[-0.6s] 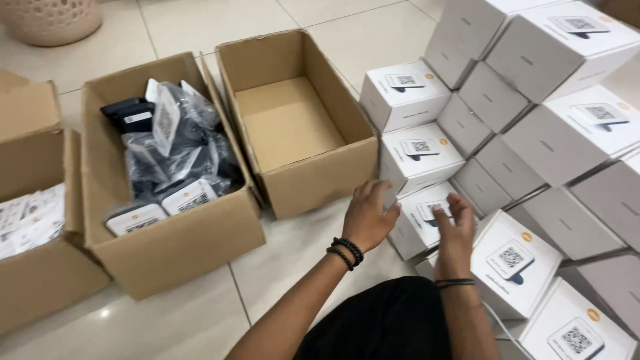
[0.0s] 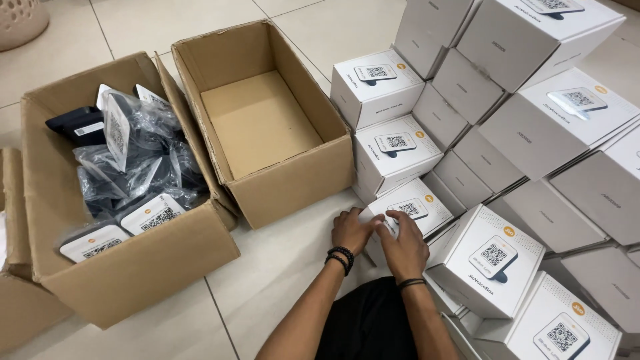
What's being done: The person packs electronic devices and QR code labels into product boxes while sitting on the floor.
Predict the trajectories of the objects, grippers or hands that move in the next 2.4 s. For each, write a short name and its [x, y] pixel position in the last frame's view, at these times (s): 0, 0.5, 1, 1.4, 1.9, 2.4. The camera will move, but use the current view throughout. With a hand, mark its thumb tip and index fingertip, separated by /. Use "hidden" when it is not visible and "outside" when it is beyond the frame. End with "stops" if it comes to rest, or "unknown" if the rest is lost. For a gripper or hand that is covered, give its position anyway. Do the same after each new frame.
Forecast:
white product box: [404, 214] [328, 254] [271, 304] [267, 330] [261, 300] [235, 312]
left hand: [383, 220]/[362, 212] [305, 267]/[288, 265] [245, 324]/[250, 336] [231, 353]/outside [238, 304]/[225, 277] [236, 345]/[212, 323]
right hand: [380, 223]/[390, 213] [302, 295]/[311, 267] [268, 344]/[266, 314] outside/[279, 333] [285, 303]/[310, 260] [277, 329]/[285, 280]

